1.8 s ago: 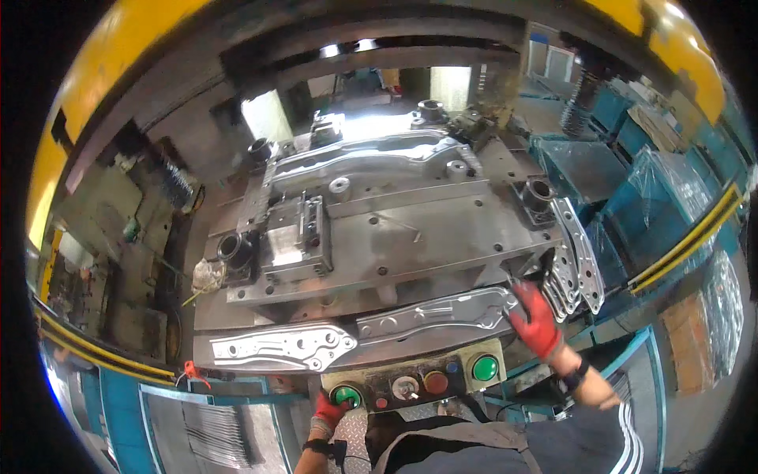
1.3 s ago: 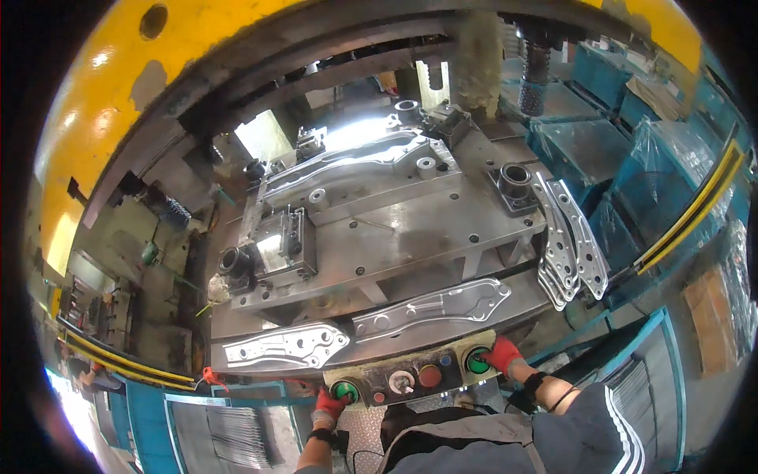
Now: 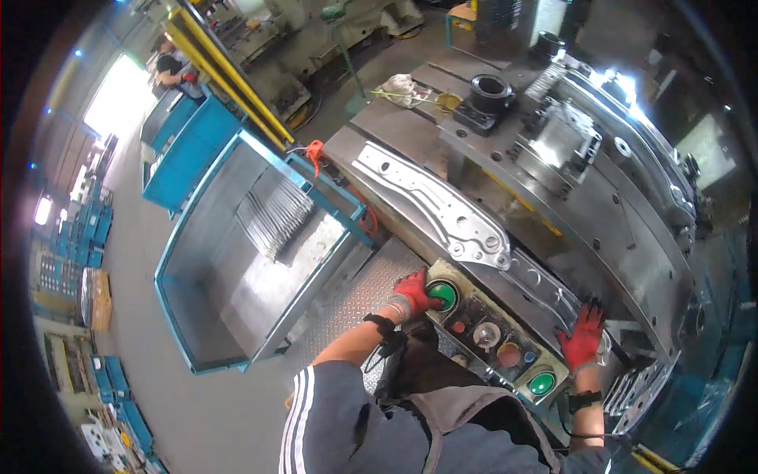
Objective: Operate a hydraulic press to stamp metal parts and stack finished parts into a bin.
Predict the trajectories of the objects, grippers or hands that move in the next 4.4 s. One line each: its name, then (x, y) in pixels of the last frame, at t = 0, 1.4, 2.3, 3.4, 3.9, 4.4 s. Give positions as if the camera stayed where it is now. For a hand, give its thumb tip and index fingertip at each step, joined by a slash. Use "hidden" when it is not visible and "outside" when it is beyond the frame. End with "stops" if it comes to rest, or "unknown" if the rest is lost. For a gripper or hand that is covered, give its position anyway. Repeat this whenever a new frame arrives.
stamped metal bracket with holes: (628, 133) (628, 133) (628, 133) (590, 153) (451, 206) (437, 198)
long curved metal bracket: (547, 296) (682, 296) (666, 296) (667, 285) (677, 282) (681, 295)
left hand: (440, 304)/(421, 266) (645, 398)/(681, 351) (614, 372)/(654, 351) (609, 173)/(642, 151) (459, 209)/(478, 186) (429, 228)/(464, 186)
right hand: (561, 334)/(587, 306) (673, 364)/(683, 346) (682, 302)/(677, 288) (682, 289)/(678, 276) (685, 300)/(680, 287) (691, 300)/(684, 286)

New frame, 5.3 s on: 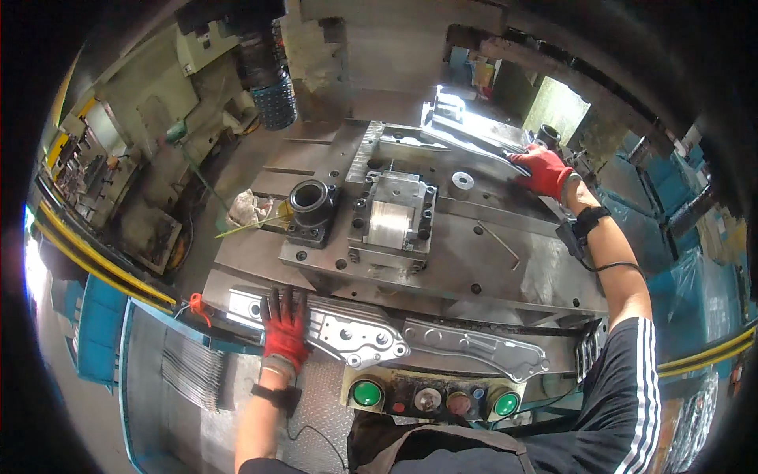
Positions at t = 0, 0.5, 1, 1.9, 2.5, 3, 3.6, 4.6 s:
long curved metal bracket: (486, 141) (471, 138) (449, 146) (482, 154) stops
long curved metal bracket: (476, 348) (476, 348) (476, 348) (476, 348) (476, 348) (476, 348) (485, 345) (590, 269)
left hand: (314, 347)/(300, 294) (320, 373)/(281, 329) (337, 391)/(301, 356) (350, 381)/(336, 357) (350, 375)/(339, 351) (349, 380)/(330, 352) (315, 348)/(306, 334) (571, 367)/(583, 332)
right hand: (522, 181)/(511, 159) (515, 174)/(500, 144) (484, 166)/(476, 143) (495, 399)/(502, 399) (498, 396)/(506, 399) (506, 385)/(523, 360) (487, 366)/(486, 329) (600, 251)/(585, 254)

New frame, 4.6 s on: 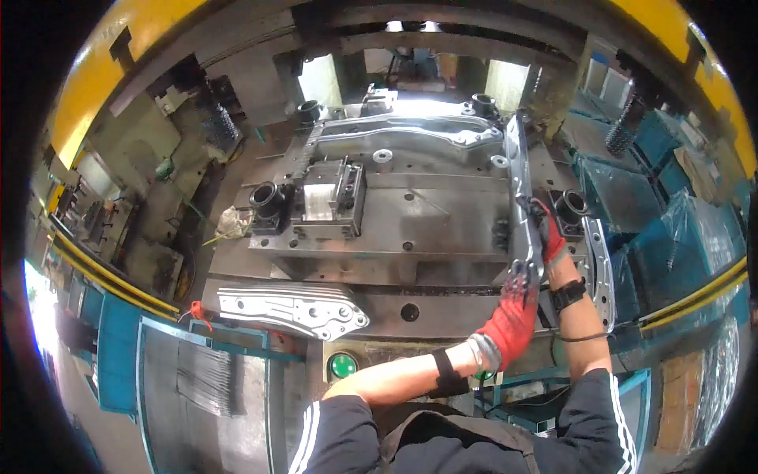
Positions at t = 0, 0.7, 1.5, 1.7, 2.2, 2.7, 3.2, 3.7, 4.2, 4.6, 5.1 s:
long curved metal bracket: (409, 126) (401, 136) (297, 311) (282, 317) (293, 312) (290, 320) (290, 316) hidden hidden hidden hidden
long curved metal bracket: (523, 213) (526, 229) (524, 218) (528, 218) (499, 161) (386, 130) (371, 130) (375, 141) (375, 141) (375, 141) hidden
left hand: (530, 316)/(530, 276) (418, 141)/(416, 128) (281, 314)/(283, 270) (283, 332)/(277, 291) (288, 315)/(286, 284) (288, 318)/(284, 291) (299, 332)/(251, 323) (301, 305)/(300, 302) (307, 322)/(306, 321) (314, 322)/(309, 319) (297, 297)/(284, 322)
right hand: (535, 196)/(521, 201) (536, 210)/(528, 206) (539, 213)/(529, 209) (541, 211)/(531, 208) (499, 183)/(501, 150) (419, 141)/(405, 128) (400, 152)/(390, 124) (318, 298)/(315, 274) (309, 299)/(307, 279) (292, 295)/(301, 286) (301, 269)/(304, 275)

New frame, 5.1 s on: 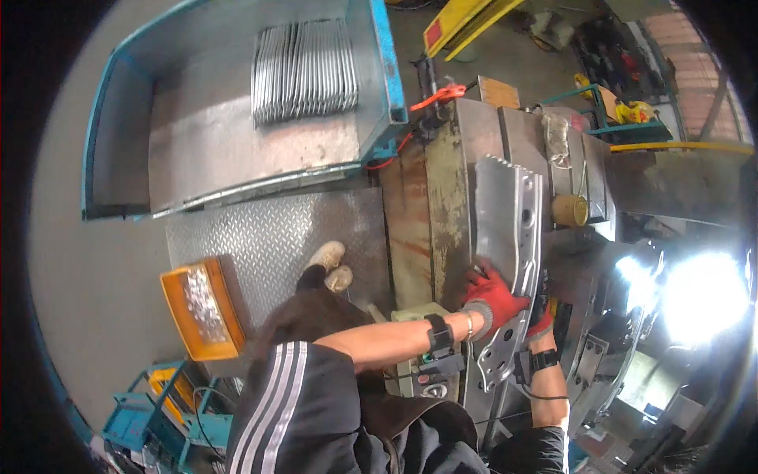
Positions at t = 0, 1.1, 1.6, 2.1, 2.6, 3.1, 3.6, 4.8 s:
stack of stamped brackets with holes: (509, 267) (484, 264) (484, 261) (354, 86) (241, 60) (220, 134) (231, 96) (243, 87)
left hand: (520, 304)/(473, 261) (485, 273)/(481, 251) (485, 277)/(462, 238) (360, 241)/(299, 146) (234, 122)/(214, 89) (202, 146)/(210, 144) (215, 111)/(223, 109) (221, 114)/(221, 123)
right hand: (538, 284)/(524, 276) (516, 262)/(500, 256) (517, 245)/(481, 236) unknown

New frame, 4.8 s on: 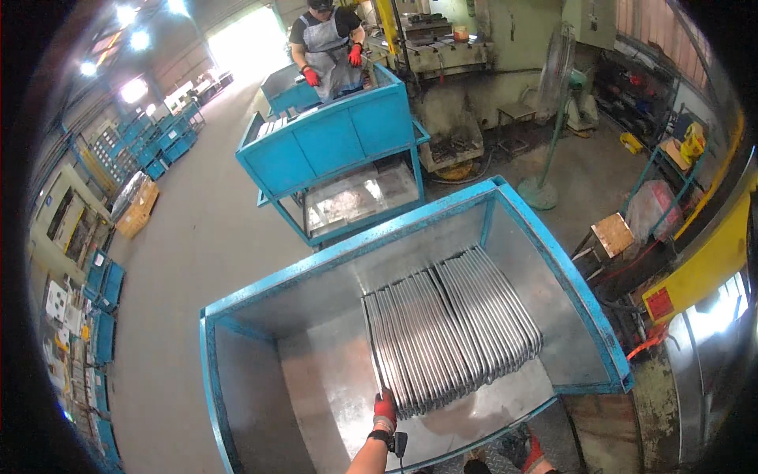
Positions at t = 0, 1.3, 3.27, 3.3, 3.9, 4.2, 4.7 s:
stack of stamped brackets with holes: (397, 350) (411, 369) hidden hidden hidden hidden hidden
left hand: (386, 388)/(384, 390) (397, 393)/(365, 390) unknown
right hand: (520, 423)/(506, 422) outside unknown

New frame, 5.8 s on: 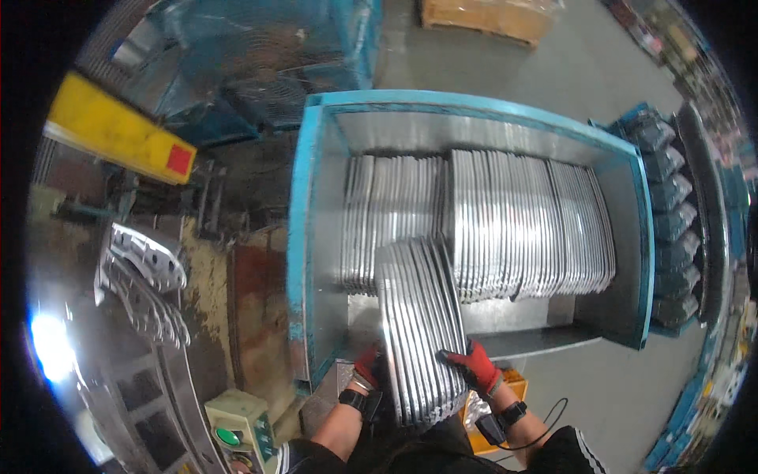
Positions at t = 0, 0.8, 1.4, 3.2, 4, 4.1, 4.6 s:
bundle of unpunched metal blanks: (419, 332) (316, 393) outside (181, 424) (187, 417) stops
left hand: (383, 346)/(393, 341) (322, 415)/(314, 392) outside (209, 460)/(208, 451) outside outside/(267, 471) (279, 468)/(271, 468)
right hand: (447, 355)/(446, 343) (407, 406)/(396, 370) outside/(252, 465) (192, 439)/(168, 440) (257, 383)/(252, 355) (254, 374)/(250, 349) (255, 378)/(261, 358)

